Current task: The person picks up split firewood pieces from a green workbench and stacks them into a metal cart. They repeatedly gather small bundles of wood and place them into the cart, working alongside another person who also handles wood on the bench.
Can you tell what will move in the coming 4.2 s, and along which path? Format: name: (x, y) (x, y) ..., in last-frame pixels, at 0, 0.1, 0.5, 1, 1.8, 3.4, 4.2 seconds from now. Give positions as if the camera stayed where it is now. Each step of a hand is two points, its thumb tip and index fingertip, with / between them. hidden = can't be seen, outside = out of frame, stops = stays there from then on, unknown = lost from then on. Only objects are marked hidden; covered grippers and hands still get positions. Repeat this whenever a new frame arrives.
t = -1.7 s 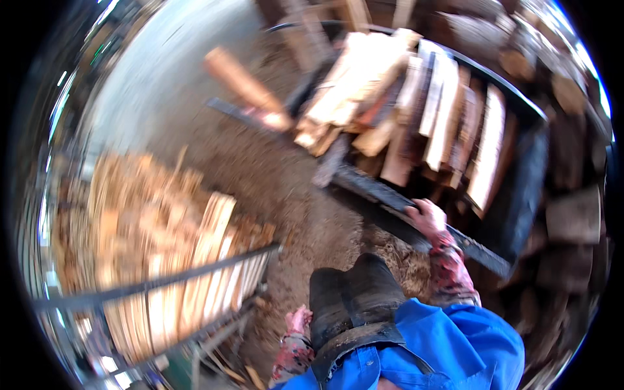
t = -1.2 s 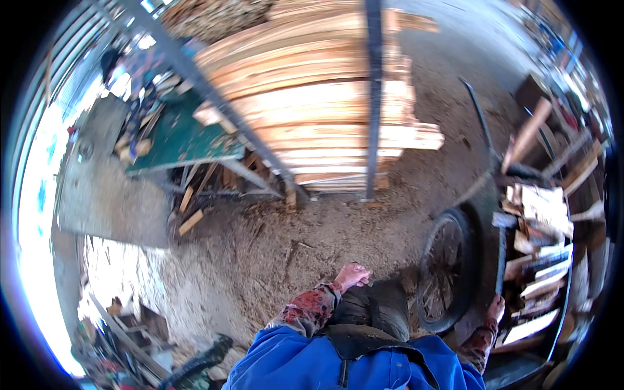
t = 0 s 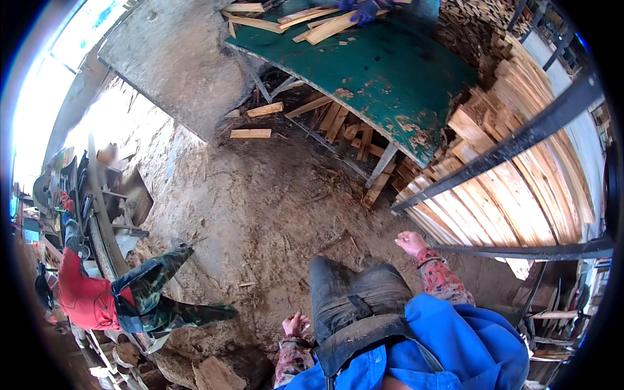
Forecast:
broad pale plank: (255, 23) (255, 23) (255, 23) (255, 23) (255, 23) (256, 1) (236, 37)
left hand: (299, 312)/(302, 315) (298, 313)/(300, 317) (257, 273)/(257, 279) (236, 195)/(240, 198) (201, 141)/(203, 145) (235, 30)/(238, 31) (231, 42)/(235, 43)
right hand: (394, 242)/(398, 240) (380, 234)/(384, 230) (330, 216)/(336, 213) (294, 139)/(301, 137) (256, 56)/(263, 49) (267, 14)/(267, 13) (240, 46)/(244, 49)

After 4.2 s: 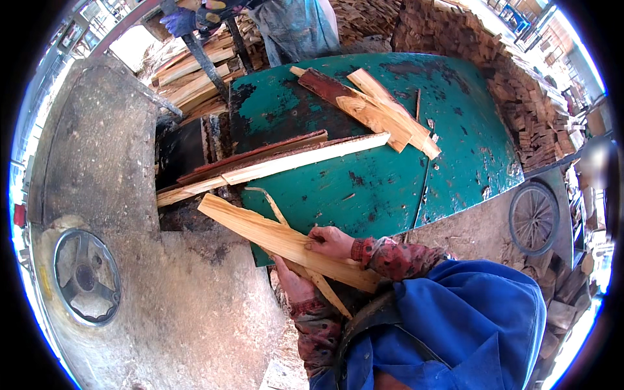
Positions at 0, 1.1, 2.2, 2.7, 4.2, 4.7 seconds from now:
broad pale plank: (288, 244) (307, 258) (307, 264) (305, 267) (267, 266) (270, 271)
thin pointed wood strip: (304, 263) (320, 271) (322, 279) (316, 280) hidden hidden
pair of tapered pale slats: (395, 112) (390, 100) (431, 128) (481, 144) (245, 235) (248, 240)
left hand: (287, 257)/(281, 247) (303, 254)/(295, 251) (299, 258)/(292, 257) (300, 260)/(298, 253) (286, 272)/(292, 251) (300, 265)/(302, 250)
right hand: (308, 247)/(311, 242) (398, 119)/(397, 106) (450, 176)/(459, 166) (486, 184)/(486, 178) (349, 277)/(328, 251) (306, 251)/(286, 226)

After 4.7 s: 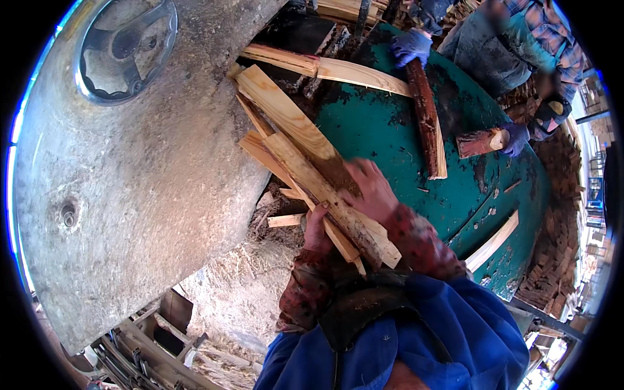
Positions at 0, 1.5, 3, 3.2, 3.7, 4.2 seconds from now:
pair of tapered pale slats: (297, 146) (302, 174) (286, 155) (286, 155) (284, 153) (279, 162)
dark bark-covered slab: (427, 117) (453, 185) (313, 181) (318, 181) (322, 172) (315, 171)
long orange wood strip: hidden (306, 73) (308, 105) (301, 103) (305, 117) (331, 166)
left hand: (324, 204)/(332, 194) (335, 207)/(333, 192) (343, 204)/(338, 195) stops
right hand: (342, 197)/(347, 163) (463, 206)/(475, 194) (350, 189)/(352, 174) (336, 154)/(336, 125) (352, 180)/(346, 149) (393, 249)/(390, 219)

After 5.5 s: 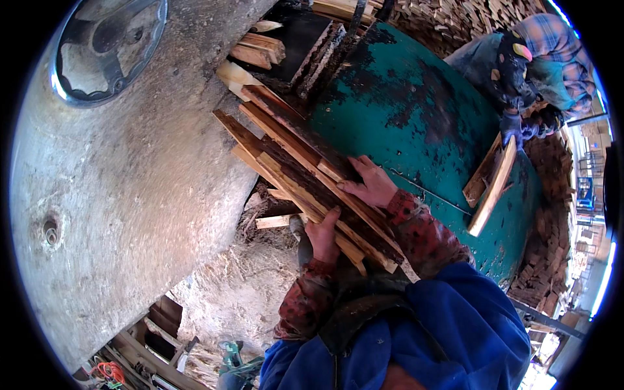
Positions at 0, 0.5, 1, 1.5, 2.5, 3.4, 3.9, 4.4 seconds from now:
broad pale plank: (297, 200) (308, 214) stops
pair of tapered pale slats: (271, 166) (274, 181) (274, 178) stops
rough yellowish slat: (322, 210) (331, 219) stops
dark red-tipped bark slab: (304, 134) (305, 156) (304, 157) (301, 154) (306, 154) (306, 157) (302, 155) (304, 147)
wide pinkish planks: hidden (256, 59) (256, 59) (260, 60) (265, 63) (289, 84) (274, 68) (262, 67)
left hand: (337, 211)/(327, 200) (347, 219)/(345, 210) (347, 218)/(347, 210) (349, 219)/(349, 212) (347, 219)/(347, 211) (342, 218)/(341, 209) (345, 217)/(343, 207) (347, 218)/(347, 209)
right hand: (341, 188)/(351, 160) (356, 196)/(357, 169) (289, 114)/(292, 95) (299, 82)/(298, 57) (301, 78)/(298, 62) (341, 110)/(344, 104) (299, 74)/(299, 66) (259, 67)/(268, 58)

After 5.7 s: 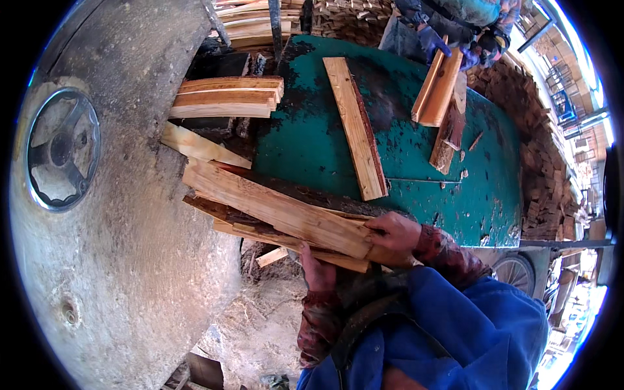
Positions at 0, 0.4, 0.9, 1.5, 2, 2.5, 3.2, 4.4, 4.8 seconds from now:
dark red-tipped bark slab: (307, 193) (314, 195) (303, 192) (313, 195) (264, 177) (262, 178) hidden hidden hidden
wedge plank with reddish bark edge: (356, 127) (356, 127) (350, 123) (345, 122) (275, 205) (275, 200) (298, 193) (272, 174) (272, 174)
left hand: (302, 243)/(305, 230) (313, 236)/(305, 228) (312, 235)/(308, 226) (312, 235)/(308, 227) (316, 234)/(311, 223) (315, 234)/(309, 224) (315, 233)/(309, 224) (318, 232)/(315, 222) (320, 233)/(317, 223)
right hand: (369, 239)/(366, 229) (363, 167)/(374, 152) (356, 140)/(367, 127) (381, 165)/(382, 141) (358, 219)/(344, 201) (354, 211)/(343, 195) (333, 196)/(333, 187) (300, 175)/(308, 160) (329, 186)/(334, 168)

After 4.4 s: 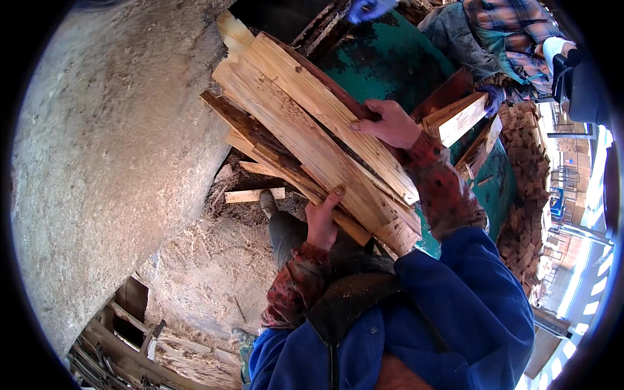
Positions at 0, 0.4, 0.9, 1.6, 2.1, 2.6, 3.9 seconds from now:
long orange wood strip: hidden hidden hidden hidden hidden (361, 171) (372, 190)
wide pinkish planks: (314, 151) (316, 149) (320, 151) (323, 147) (315, 150) (314, 161) (321, 175)
wedge plank with reddish bark edge: (333, 109) (338, 109) (286, 144) (288, 131) (485, 103) (493, 228) (457, 223)
left hand: (340, 189)/(334, 179) (340, 191)/(335, 180) (342, 190)/(337, 179) (346, 191)/(340, 178) (338, 191)/(333, 182) (324, 188)/(324, 183) (317, 182)/(316, 174)
right hand: (355, 126)/(364, 116) (379, 150)/(390, 137) (334, 151)/(333, 129) (355, 148)/(350, 124) (443, 149)/(452, 126) (463, 220)/(469, 202) (457, 245)/(452, 237)

